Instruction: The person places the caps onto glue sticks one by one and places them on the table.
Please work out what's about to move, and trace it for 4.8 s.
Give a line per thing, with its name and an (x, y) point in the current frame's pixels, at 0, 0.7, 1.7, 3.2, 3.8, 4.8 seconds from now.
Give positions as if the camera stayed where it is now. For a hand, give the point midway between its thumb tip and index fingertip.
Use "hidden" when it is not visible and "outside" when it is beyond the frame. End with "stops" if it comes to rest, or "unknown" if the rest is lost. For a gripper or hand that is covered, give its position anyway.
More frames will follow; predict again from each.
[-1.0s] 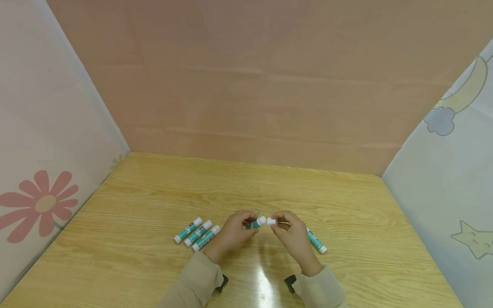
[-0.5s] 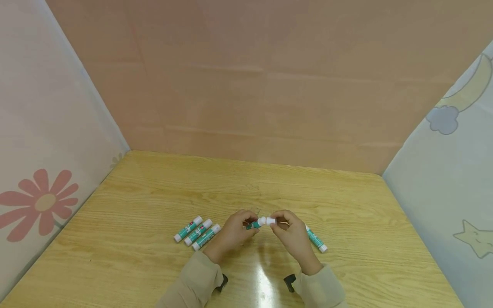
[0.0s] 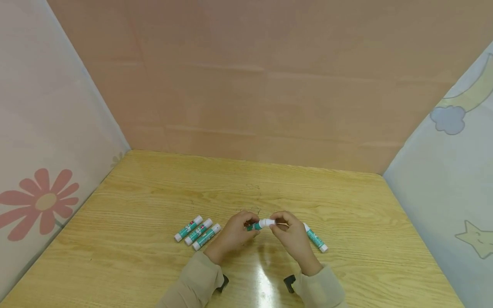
green and white glue stick: (255, 226) (256, 230) (256, 234) (252, 241) (246, 238) (242, 236)
white glue stick cap: (270, 222) (269, 226) (267, 232) (262, 237) (255, 233) (251, 231)
left hand: (264, 231) (265, 235) (265, 239) (258, 247) (250, 246) (245, 243)
right hand: (274, 226) (274, 230) (270, 235) (268, 239) stops

